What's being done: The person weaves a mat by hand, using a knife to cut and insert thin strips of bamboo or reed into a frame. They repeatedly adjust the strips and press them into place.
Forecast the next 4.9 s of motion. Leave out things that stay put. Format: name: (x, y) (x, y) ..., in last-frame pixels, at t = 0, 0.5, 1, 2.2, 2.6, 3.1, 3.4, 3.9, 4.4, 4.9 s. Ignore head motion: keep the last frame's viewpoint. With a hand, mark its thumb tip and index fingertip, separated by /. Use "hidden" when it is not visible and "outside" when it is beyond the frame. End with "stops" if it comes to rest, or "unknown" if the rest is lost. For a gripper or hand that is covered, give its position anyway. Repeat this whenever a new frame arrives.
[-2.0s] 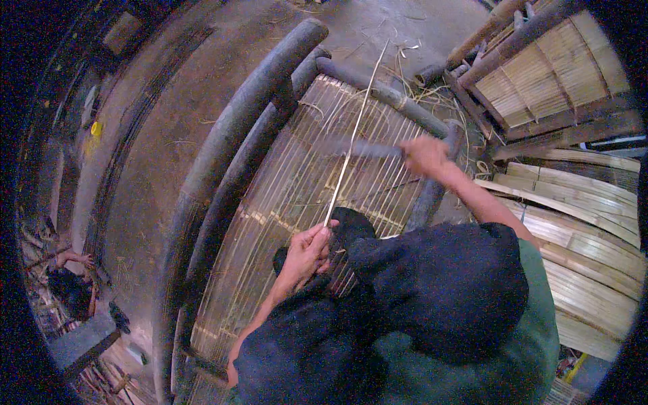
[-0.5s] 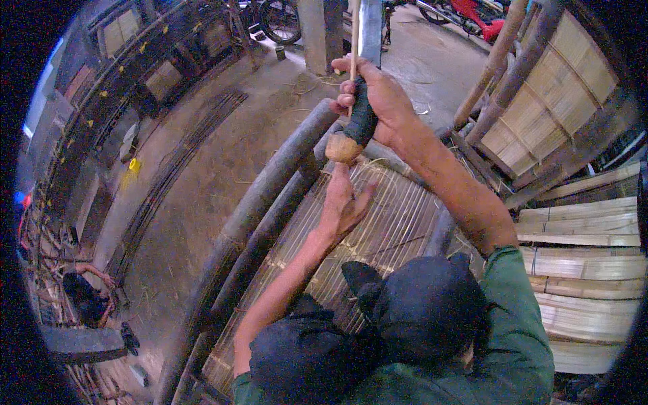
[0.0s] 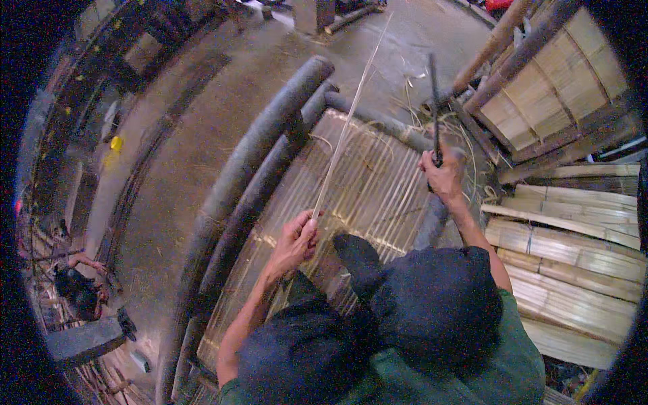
large knife with black handle: (435, 124) (337, 216) (340, 208) (355, 192) (355, 193) (417, 156) (408, 168) (397, 177) stops
long thin bamboo strip: (335, 157) (340, 196) (347, 190) (341, 213) (339, 214) (343, 203) (326, 185) (284, 172) (271, 188) (292, 180)
left hand: (314, 221)/(321, 216) (326, 233)/(333, 231) (329, 241)/(341, 234) (323, 263)/(337, 254) (321, 265)/(336, 256) (319, 264)/(332, 253) (309, 251)/(312, 235) (278, 236)/(273, 216) (267, 252)/(259, 233) (269, 271)/(266, 255)
right hand: (424, 150)/(430, 133) (374, 220)/(367, 208) (371, 205)/(370, 201) (387, 195)/(381, 185) (390, 197)/(384, 187) (422, 169)/(426, 160) (413, 188)/(427, 168) (345, 141)/(343, 122) (362, 186)/(365, 174) (346, 96)/(330, 108)

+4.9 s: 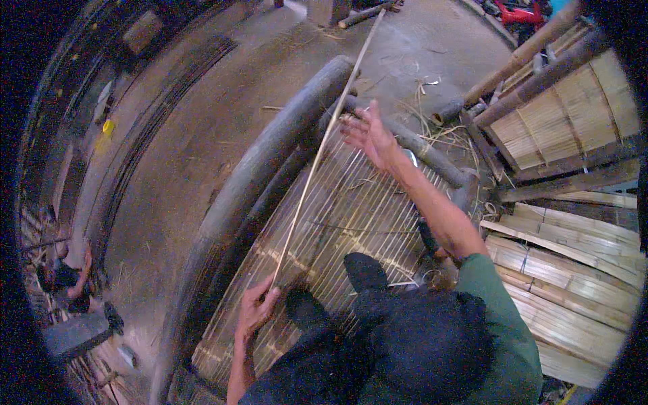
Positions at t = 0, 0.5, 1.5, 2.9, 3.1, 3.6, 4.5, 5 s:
long thin bamboo strip: (304, 194) (270, 238) (259, 241) (244, 264) (244, 264) (254, 246) (252, 249) (256, 243)
left hand: (276, 291)/(273, 273) (219, 354)/(219, 362) (208, 332)/(204, 332) (222, 318)/(213, 314) (233, 317)/(219, 310) (269, 273)/(249, 261) (268, 274)/(246, 264) (263, 275)/(244, 265)
right hand: (372, 106)/(351, 117) (291, 207)/(286, 217) (296, 202)/(299, 201) (293, 213)/(275, 208) (294, 213)/(276, 209) (293, 213)/(276, 209) (292, 207)/(277, 205) (293, 206)/(277, 206)

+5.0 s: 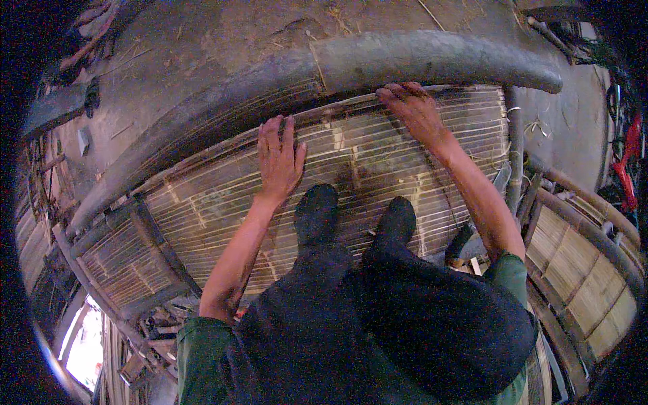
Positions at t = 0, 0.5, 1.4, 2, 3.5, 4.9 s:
large knife with black handle: (498, 190) (498, 190) (498, 190) (498, 190) (498, 190) (464, 177)
long thin bamboo strip: (324, 106) (327, 107) (361, 100) (381, 96) (336, 104) (350, 102)
left hand: (302, 144)/(291, 118) (302, 144)/(292, 118) (371, 131)/(371, 101) (376, 129)/(370, 99) (329, 143)/(319, 114) (338, 139)/(320, 109)
right hand: (395, 107)/(380, 93) (392, 108)/(379, 92) (392, 112)/(388, 94) (430, 111)/(428, 94) (393, 116)/(394, 95) (477, 227)/(485, 199)

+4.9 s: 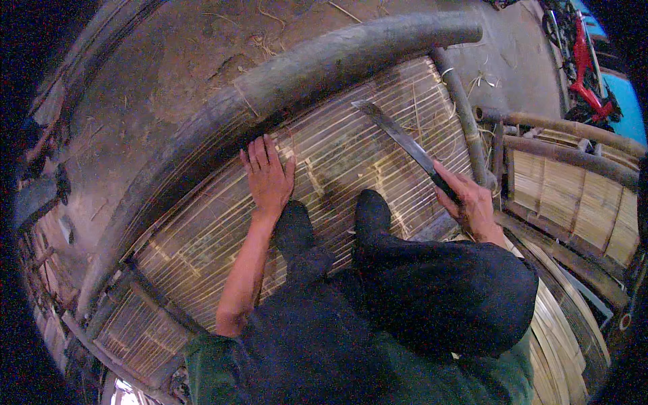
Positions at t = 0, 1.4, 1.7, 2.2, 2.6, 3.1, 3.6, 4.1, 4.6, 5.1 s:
large knife with black handle: (413, 150) (383, 97) (437, 114) (408, 156) (377, 134) (380, 129) (371, 136) (403, 159) (407, 158) (433, 167)
long thin bamboo strip: (288, 123) (287, 124) (285, 121) (283, 125) (284, 127) (281, 124) (278, 131) (248, 148) (248, 145) (251, 166)
left hand: (288, 159)/(263, 139) (292, 158)/(270, 136) (290, 157)/(267, 135) (287, 158)/(265, 137) (286, 157)/(265, 137) (328, 131)/(313, 106) (327, 133)/(313, 109) (230, 175)/(213, 166) (197, 196)/(187, 191) (185, 239)/(184, 229)
right hand: (443, 190)/(439, 163) (402, 106)/(388, 89) (486, 150)/(467, 118) (395, 197)/(408, 175) (397, 177)/(406, 163) (402, 175)/(409, 162) (396, 178)/(403, 162) (398, 201)/(408, 193) (399, 198)/(410, 192) (417, 202)/(428, 197)

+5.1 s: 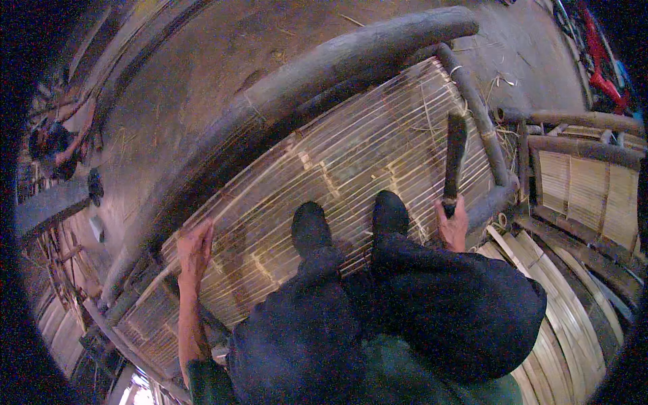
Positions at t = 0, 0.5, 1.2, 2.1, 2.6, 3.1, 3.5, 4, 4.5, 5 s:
large knife with black handle: (454, 168) (476, 104) (538, 124) (447, 87) (434, 104) (470, 77) (478, 84) (491, 94) (549, 93) (418, 132)
long thin bamboo strip: (273, 167) (401, 165) (412, 108) (416, 126) (422, 136) (428, 139) (445, 145) (446, 155) (447, 159) (419, 121)
left hand: (209, 231)/(208, 222) (291, 205)/(293, 194) (386, 149)/(396, 150) (393, 153)/(404, 139) (401, 166)/(412, 150) (405, 168)/(418, 153) (407, 186)/(423, 172) (408, 189)/(422, 174) (391, 207)/(411, 190) (389, 164)/(406, 155)
right hand: (437, 204)/(448, 200) (476, 132)/(454, 134) (499, 148)/(506, 141) (470, 124)/(481, 123) (484, 134)/(495, 129) (488, 135)/(498, 129) (512, 127)/(520, 119) (522, 124)/(529, 120) (549, 116)/(557, 117) (472, 147)/(485, 140)

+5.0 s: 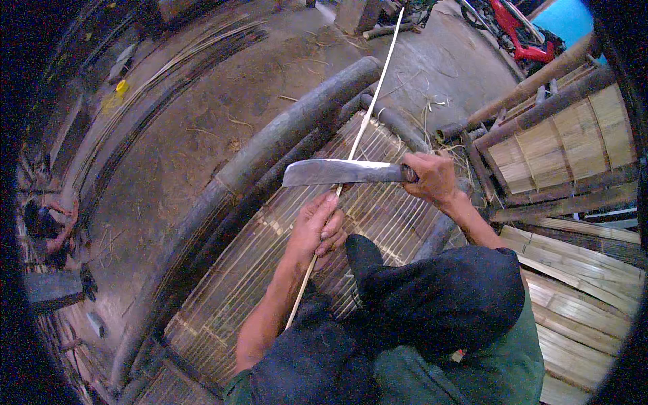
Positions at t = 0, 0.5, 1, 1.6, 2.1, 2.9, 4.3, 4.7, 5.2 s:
large knife with black handle: (356, 172) (398, 113) (489, 126) (427, 182) (430, 187) hidden hidden hidden hidden
long thin bamboo strip: (349, 159) (363, 168) (368, 180) (277, 231) (270, 228) (223, 253) (235, 242) (228, 246) (228, 244)
left hand: (335, 197)/(349, 189) (342, 209)/(360, 199) (329, 240)/(344, 229) (243, 277)/(241, 274) (236, 277)/(235, 273) (206, 287)/(201, 289) (237, 272)/(212, 267) (228, 275)/(202, 279) (224, 275)/(200, 278)
right hand: (406, 168)/(414, 158) (433, 127)/(438, 118) (476, 133)/(482, 135) (431, 192)/(443, 179) (369, 185)/(373, 181) (298, 184)/(294, 187) (286, 183)/(286, 190) (269, 208)/(264, 195) (273, 201)/(270, 192)

